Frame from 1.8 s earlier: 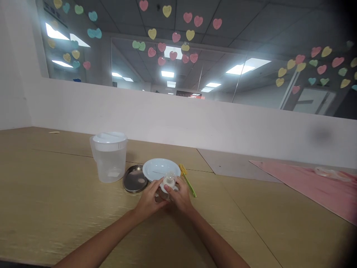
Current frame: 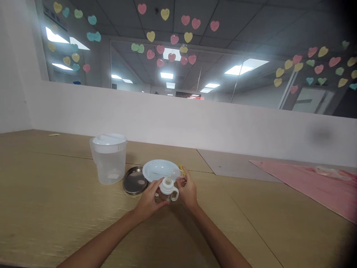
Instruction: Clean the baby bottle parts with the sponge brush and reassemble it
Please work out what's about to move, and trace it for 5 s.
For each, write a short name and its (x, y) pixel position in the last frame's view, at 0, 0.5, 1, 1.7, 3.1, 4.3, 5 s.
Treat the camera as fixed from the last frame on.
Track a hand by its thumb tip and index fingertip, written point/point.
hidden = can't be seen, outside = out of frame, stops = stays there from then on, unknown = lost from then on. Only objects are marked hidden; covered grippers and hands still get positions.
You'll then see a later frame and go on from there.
white screw collar ring: (168, 183) (168, 183) (168, 183) (167, 184) (169, 162) (169, 163) (170, 165)
clear nipple with straw: (168, 180) (168, 180) (168, 180) (167, 181) (170, 162) (168, 164) (169, 165)
left hand: (168, 201)/(165, 178) (169, 201)/(165, 178) (168, 202)/(166, 178) (167, 201)/(166, 179) (168, 203)/(164, 177) (156, 181)/(160, 175) (153, 176)/(156, 172)
right hand: (178, 180)/(182, 167) (176, 177)/(174, 171) (177, 175)/(170, 174) (165, 185)/(168, 179) (172, 154)/(173, 158) (172, 158)/(173, 162) (172, 160)/(173, 164)

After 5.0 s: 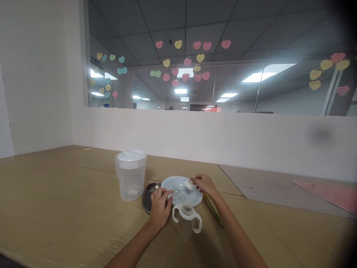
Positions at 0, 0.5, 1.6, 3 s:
white screw collar ring: (189, 185) (181, 185) (165, 195) (166, 195)
clear nipple with straw: (188, 185) (181, 182) (167, 193) (182, 195)
left hand: (171, 196)/(174, 191) (171, 194)/(172, 187) (172, 198)/(170, 184) (173, 195)/(164, 190)
right hand: (191, 178)/(193, 183) (183, 178)/(183, 181) (169, 193)/(167, 192) (183, 200)/(185, 196)

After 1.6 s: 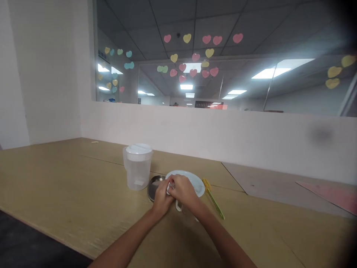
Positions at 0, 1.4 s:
clear nipple with straw: (171, 185) (185, 188)
left hand: (176, 190)/(175, 177) (177, 188)/(169, 183)
right hand: (174, 186)/(171, 185) (186, 193)/(188, 190)

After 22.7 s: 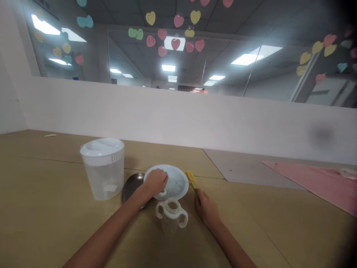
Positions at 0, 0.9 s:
yellow sponge brush with green handle: (194, 187) (205, 175)
left hand: (167, 175)/(166, 179) (174, 166)/(172, 170)
right hand: (198, 196)/(195, 189) (207, 188)/(206, 179)

